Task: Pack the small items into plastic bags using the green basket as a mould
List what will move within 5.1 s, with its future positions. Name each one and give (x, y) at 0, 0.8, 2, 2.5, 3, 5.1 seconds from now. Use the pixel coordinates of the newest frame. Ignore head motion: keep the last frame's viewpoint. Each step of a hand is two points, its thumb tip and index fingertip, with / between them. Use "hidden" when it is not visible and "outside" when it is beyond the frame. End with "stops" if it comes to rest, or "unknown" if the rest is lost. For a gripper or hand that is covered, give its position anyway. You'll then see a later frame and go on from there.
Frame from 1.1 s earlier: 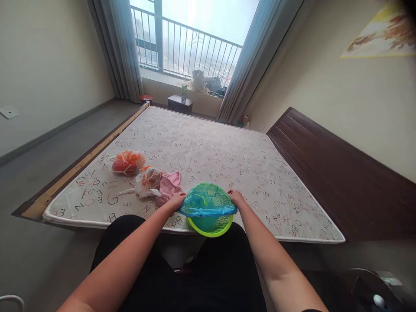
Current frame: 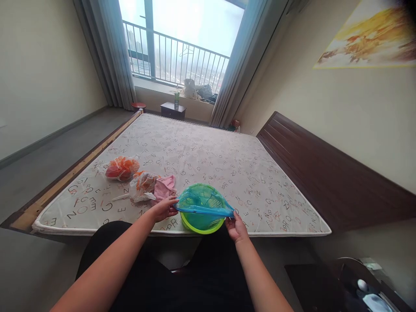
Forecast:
blue drawstring plastic bag: (203, 205) (202, 205) (200, 211) (198, 211) (199, 208) (201, 219)
left hand: (181, 201)/(179, 198) (183, 206)/(182, 201) (180, 225)/(184, 212) (175, 229)/(181, 217) (171, 224)/(176, 204) (181, 222)/(186, 216)
right hand: (232, 211)/(234, 212) (227, 212)/(230, 210) (215, 220)/(217, 218) unknown

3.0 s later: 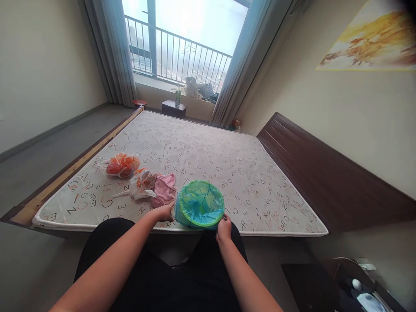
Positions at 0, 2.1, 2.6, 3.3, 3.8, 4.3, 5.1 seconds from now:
blue drawstring plastic bag: (200, 206) (200, 216) (200, 219) (199, 218) (198, 217) (201, 203) (201, 203)
green plastic basket: (201, 205) (202, 214) (202, 216) (202, 215) (201, 216) (201, 203) (201, 203)
left hand: (171, 221)/(177, 202) (182, 220)/(186, 214) (181, 220)/(186, 216) (180, 220)/(186, 215) (181, 218)/(185, 213) (179, 196)/(179, 192) unknown
right hand: (221, 213)/(221, 212) (189, 220)/(189, 220) (193, 208)/(191, 204) (189, 222)/(191, 221) (200, 219)/(196, 216) (229, 230)/(228, 223) (227, 227)/(226, 220)

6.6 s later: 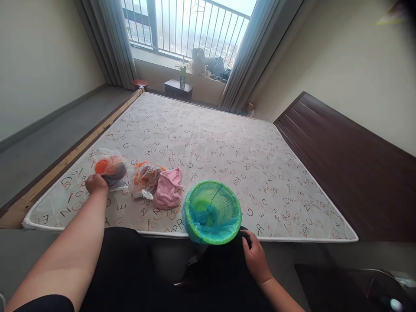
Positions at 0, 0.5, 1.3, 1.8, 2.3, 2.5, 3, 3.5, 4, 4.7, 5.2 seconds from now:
blue drawstring plastic bag: (211, 215) (211, 215) (211, 215) (211, 215) (211, 215) (211, 215) (213, 211) (212, 209) (216, 208) (215, 212) (217, 223)
green plastic basket: (213, 212) (213, 212) (213, 212) (213, 212) (213, 212) (213, 212) (213, 212) (213, 212) (213, 212) (213, 212) (215, 221)
clear bag of red-orange items: hidden (98, 164) (146, 172) (184, 195) (214, 215) (211, 215) (211, 215) (211, 215) (211, 215) (211, 215) (211, 224)
right hand: (244, 238)/(242, 232) (244, 239)/(241, 233) (243, 238)/(239, 233) (245, 239)/(241, 233) (243, 238)/(238, 234) (243, 234)/(238, 232) (244, 213)/(240, 212) (232, 214)/(231, 209) (242, 214)/(242, 216) (250, 224)/(248, 214) (238, 228)/(237, 219)

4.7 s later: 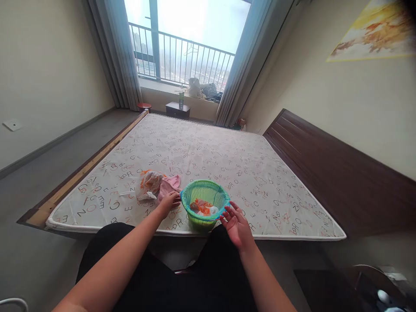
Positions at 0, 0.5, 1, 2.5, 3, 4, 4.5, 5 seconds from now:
blue drawstring plastic bag: (205, 199) (207, 209) (208, 210) (201, 214) (201, 212) (206, 212) (205, 212) (203, 214)
green plastic basket: (204, 205) (207, 211) (208, 212) (203, 215) (203, 213) (205, 212) (204, 212) hidden
clear bag of red-orange items: (203, 208) (205, 216) (207, 217) (201, 219) stops
left hand: (181, 194)/(180, 196) (187, 199)/(185, 200) (186, 202)/(182, 202) (187, 206)/(185, 200) (187, 209)/(187, 204) stops
right hand: (232, 209)/(232, 203) (225, 214)/(225, 210) (223, 218)/(227, 213) (212, 219)/(214, 216) (226, 208)/(228, 205) (233, 214)/(238, 219) (230, 209)/(234, 212) (224, 215)/(226, 214)

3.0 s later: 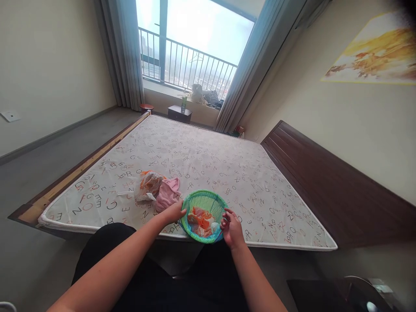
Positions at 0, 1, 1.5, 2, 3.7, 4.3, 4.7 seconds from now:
blue drawstring plastic bag: (204, 216) (208, 216) (207, 216) (205, 218) (192, 205) (202, 212) (202, 207)
green plastic basket: (204, 217) (206, 216) (205, 216) hidden (210, 205) stops
clear bag of red-orange items: (202, 222) (202, 221) (202, 221) (201, 222) (199, 206) (204, 212) (204, 206)
right hand: (226, 212)/(228, 210) (232, 219)/(236, 224) (229, 214)/(233, 217) (224, 220)/(225, 219) (210, 226)/(207, 222) (226, 215)/(224, 215) (228, 210)/(227, 207)

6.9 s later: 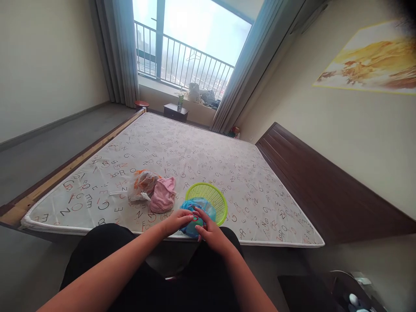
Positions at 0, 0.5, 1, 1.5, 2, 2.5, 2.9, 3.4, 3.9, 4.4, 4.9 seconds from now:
left hand: (196, 217)/(188, 224) (195, 217)/(197, 218) (198, 226)/(195, 234) (197, 225)/(202, 215) (197, 235)/(193, 238) (197, 229)/(194, 233) (196, 223)/(198, 226) (192, 209)/(197, 207) (193, 222)/(194, 226) (189, 224)/(192, 227) (195, 240)/(199, 244)
right hand: (196, 226)/(196, 210) (205, 212)/(205, 215) (212, 210)/(211, 209) (197, 230)/(192, 232) (195, 226)/(191, 230) (198, 224)/(192, 224) (210, 214)/(207, 210) (207, 212)/(205, 203) (195, 218)/(191, 215) (200, 219)/(199, 218) (210, 208)/(210, 209)

